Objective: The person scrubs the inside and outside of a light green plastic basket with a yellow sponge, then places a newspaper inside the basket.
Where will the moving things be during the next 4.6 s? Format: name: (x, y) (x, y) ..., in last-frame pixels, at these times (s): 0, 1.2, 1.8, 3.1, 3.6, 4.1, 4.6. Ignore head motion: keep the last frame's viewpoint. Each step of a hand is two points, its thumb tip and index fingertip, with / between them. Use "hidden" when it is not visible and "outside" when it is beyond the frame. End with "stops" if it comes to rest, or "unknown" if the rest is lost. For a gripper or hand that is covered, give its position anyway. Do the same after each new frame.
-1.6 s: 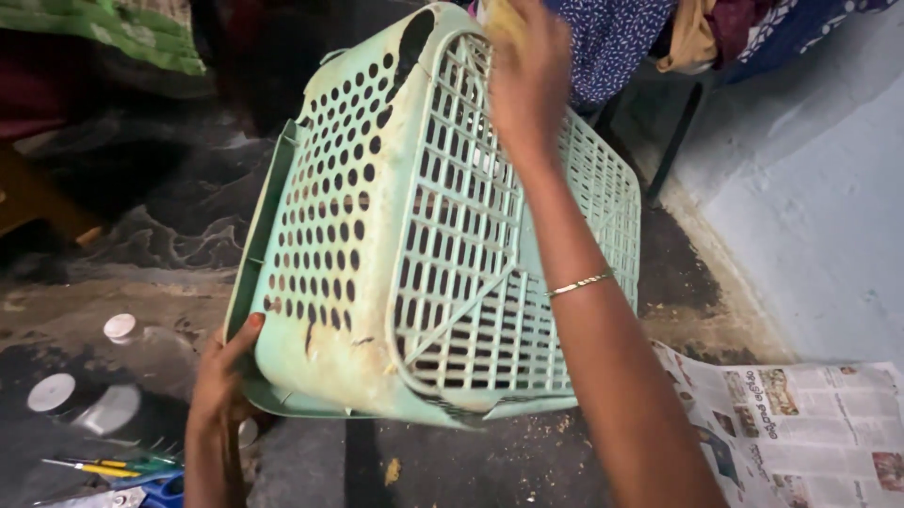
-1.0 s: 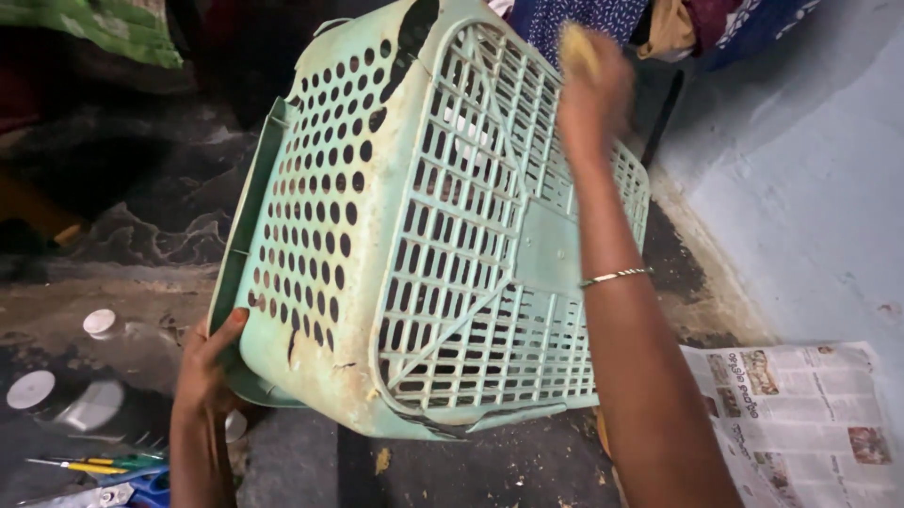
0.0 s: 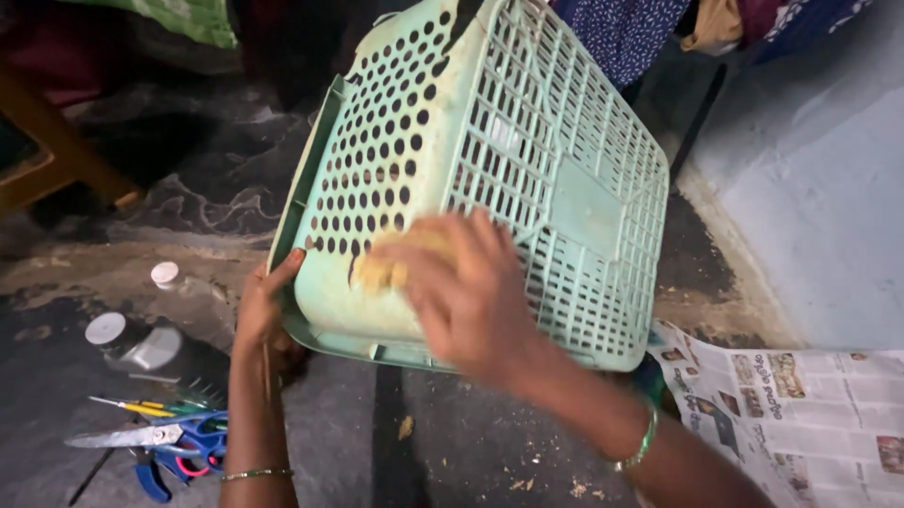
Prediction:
light green plastic basket: (473, 190) (466, 199) (453, 203) (452, 213) (453, 215) (454, 225) (453, 224)
yellow sponge: (395, 260) (559, 298) (624, 296) (575, 229) (697, 176) (693, 53) (770, 215)
left hand: (301, 253)/(315, 247) (306, 246)/(317, 245) (293, 251)/(306, 251) (293, 274)/(295, 276) (293, 272)/(297, 275) (300, 270)/(304, 273) (299, 268)/(302, 272)
right hand: (423, 274)/(400, 250) (553, 324)/(569, 295) (615, 317)/(631, 292) (595, 248)/(613, 219) (677, 192)/(710, 163) (675, 89)/(709, 56) (762, 216)/(784, 208)

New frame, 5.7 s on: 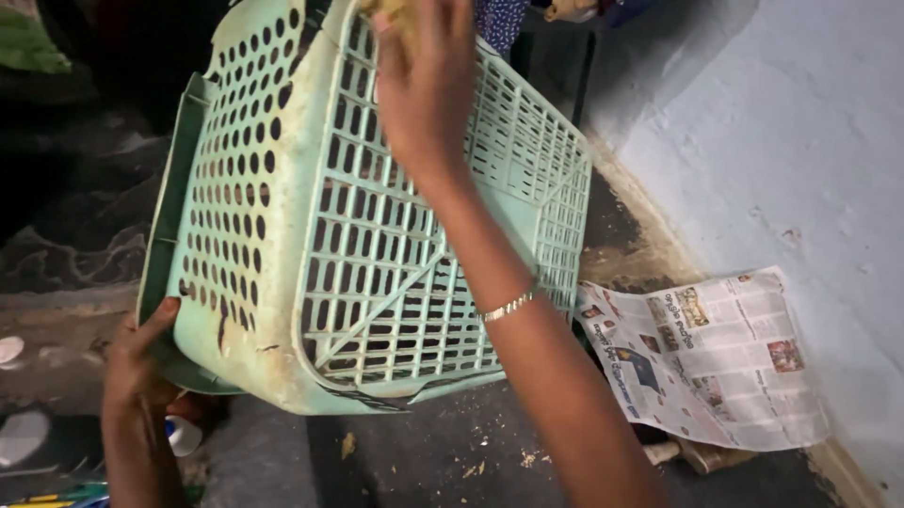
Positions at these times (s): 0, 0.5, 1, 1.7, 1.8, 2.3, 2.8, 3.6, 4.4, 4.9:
light green plastic basket: (360, 212) (352, 201) (353, 197) (340, 202) (340, 198) (343, 204) (313, 197) (371, 153) (449, 158) (410, 212)
yellow sponge: (388, 14) (479, 195) (341, 271) (353, 291) (395, 283) (551, 315) (543, 264) (334, 262) (571, 187) (584, 259)
left hand: (176, 304)/(189, 293) (173, 297)/(185, 288) (178, 290)/(193, 283) (180, 281)/(190, 275) (177, 281)/(188, 273) (180, 275)/(202, 263) (142, 244)/(165, 225) (266, 91)/(274, 100) (394, 395)/(365, 343) (325, 368)/(340, 341)
right hand: (384, 29)/outside (479, 214)/(488, 185) (386, 304)/(378, 260) (384, 324)/(379, 278) (415, 317)/(418, 270) (561, 298)/(569, 295) (550, 250)/(541, 254) (283, 305)/(317, 212) (491, 192)/(565, 165) (569, 237)/(571, 222)

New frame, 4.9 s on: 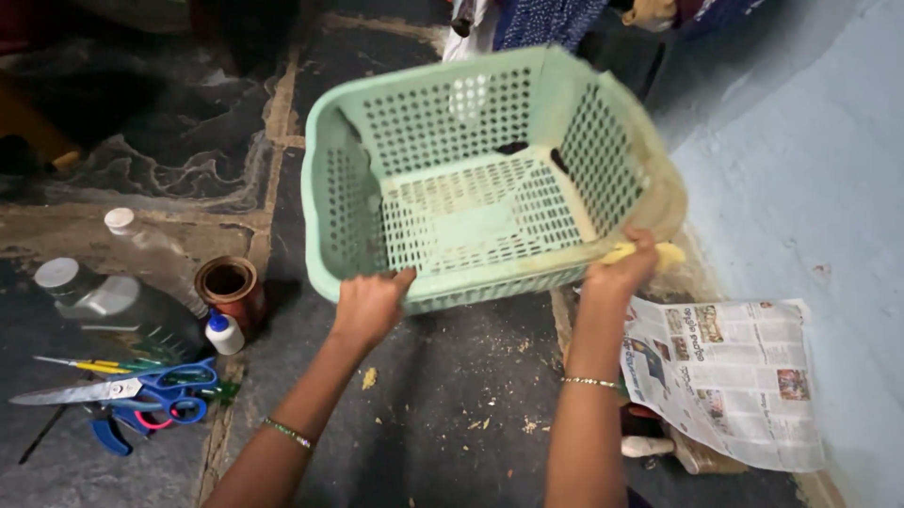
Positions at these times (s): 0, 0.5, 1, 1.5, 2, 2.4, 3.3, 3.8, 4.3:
light green plastic basket: (480, 183) (450, 216) (436, 222) (424, 251) stops
yellow sponge: (643, 254) (591, 301) (614, 308) (538, 283) (633, 269) (710, 315) outside outside (762, 331)
newspaper sheet: (723, 378) (723, 378) (723, 378) (723, 378) (723, 378) (738, 384) (754, 312) (663, 166) (585, 228)
left hand: (392, 298)/(410, 278) (372, 305)/(391, 293) (363, 346)/(369, 308) (391, 366)/(410, 332) (430, 312)/(414, 283) (569, 331)/(560, 299) (655, 347)/(644, 324) (706, 206)/(668, 203) (576, 198)/(555, 154)
right hand: (634, 231)/(637, 219) (585, 281)/(588, 274) (587, 300)/(628, 307) (517, 308)/(535, 279) (604, 289)/(635, 264) (647, 326)/(681, 314) (863, 294)/outside (767, 266)/(795, 216) (700, 300)/(738, 283)

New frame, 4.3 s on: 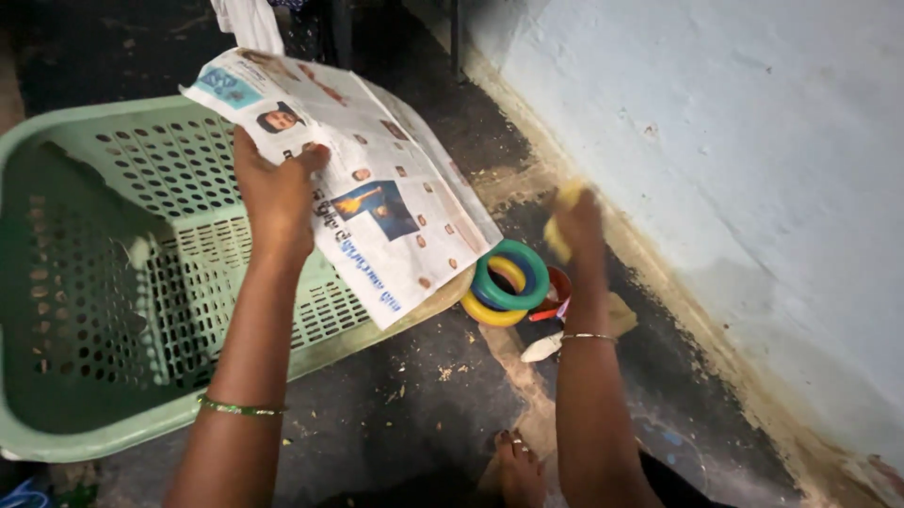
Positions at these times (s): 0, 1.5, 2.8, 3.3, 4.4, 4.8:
yellow sponge: (565, 219) hidden (470, 301) (470, 301) (470, 301) hidden
newspaper sheet: (360, 176) (271, 186) outside outside (125, 269) (155, 257)
left hand: (322, 149)/(274, 103) (169, 45)/(150, 9) outside outside outside outside
right hand: (534, 197)/(563, 167) (482, 221)/(469, 232) outside outside (407, 184)/(393, 158) (399, 184)/(387, 149)

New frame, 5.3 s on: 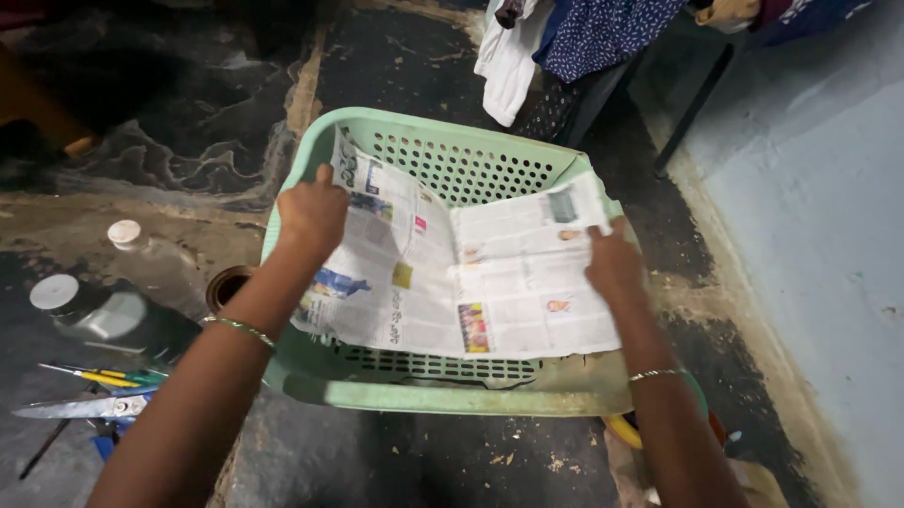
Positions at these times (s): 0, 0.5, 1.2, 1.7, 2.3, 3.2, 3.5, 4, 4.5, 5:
newspaper sheet: (455, 268) (447, 295) (444, 288) (443, 296) (444, 291) (447, 288) (448, 288) (449, 284) (451, 284) (456, 278)
left hand: (330, 212)/(331, 204) (320, 262)/(333, 235) (411, 302)/(423, 257) (404, 320)/(433, 252) (428, 352)/(472, 285) (429, 349)/(470, 282) (428, 347)/(470, 281) (429, 346)/(467, 280) (430, 347)/(466, 279) (419, 336)/(455, 267)
right hand: (596, 264)/(589, 232) (562, 288)/(563, 277) (543, 236)/(541, 226) (536, 234)/(535, 230) (544, 241)/(548, 223) (558, 230)/(561, 216) (565, 237)/(572, 232) (574, 274)/(575, 279) (571, 254)/(574, 251) (568, 253)/(572, 240)

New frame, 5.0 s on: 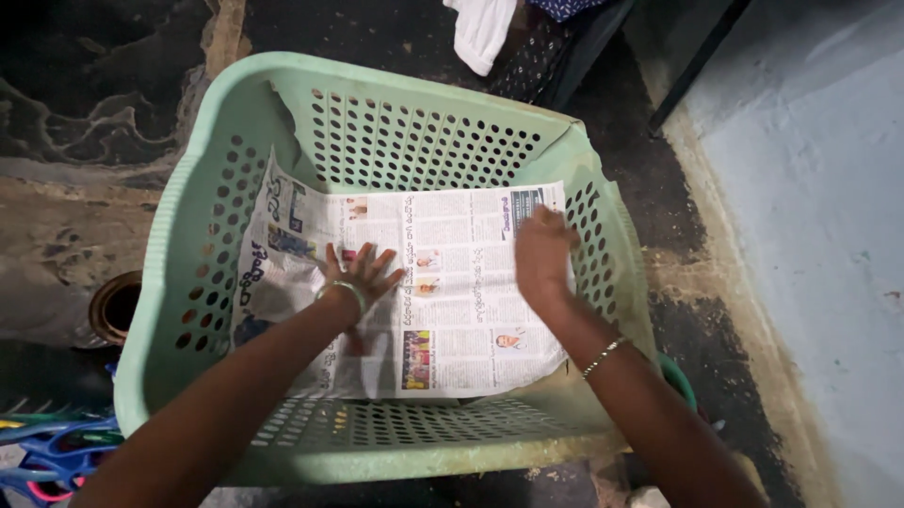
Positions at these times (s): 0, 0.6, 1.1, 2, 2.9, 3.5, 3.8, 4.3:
left hand: (356, 362)/(402, 271) (326, 314)/(336, 249) (344, 352)/(336, 254) (376, 255)/(346, 205) (373, 256)/(340, 208) (358, 234)/(322, 201) (358, 238)/(323, 195) (359, 241)/(324, 200)
right hand: (539, 255)/(546, 238) (490, 285)/(493, 286) (470, 282)/(488, 227) (457, 238)/(478, 210) (515, 234)/(515, 208) (542, 227)/(548, 213) (516, 202)/(525, 174) (454, 246)/(479, 212)

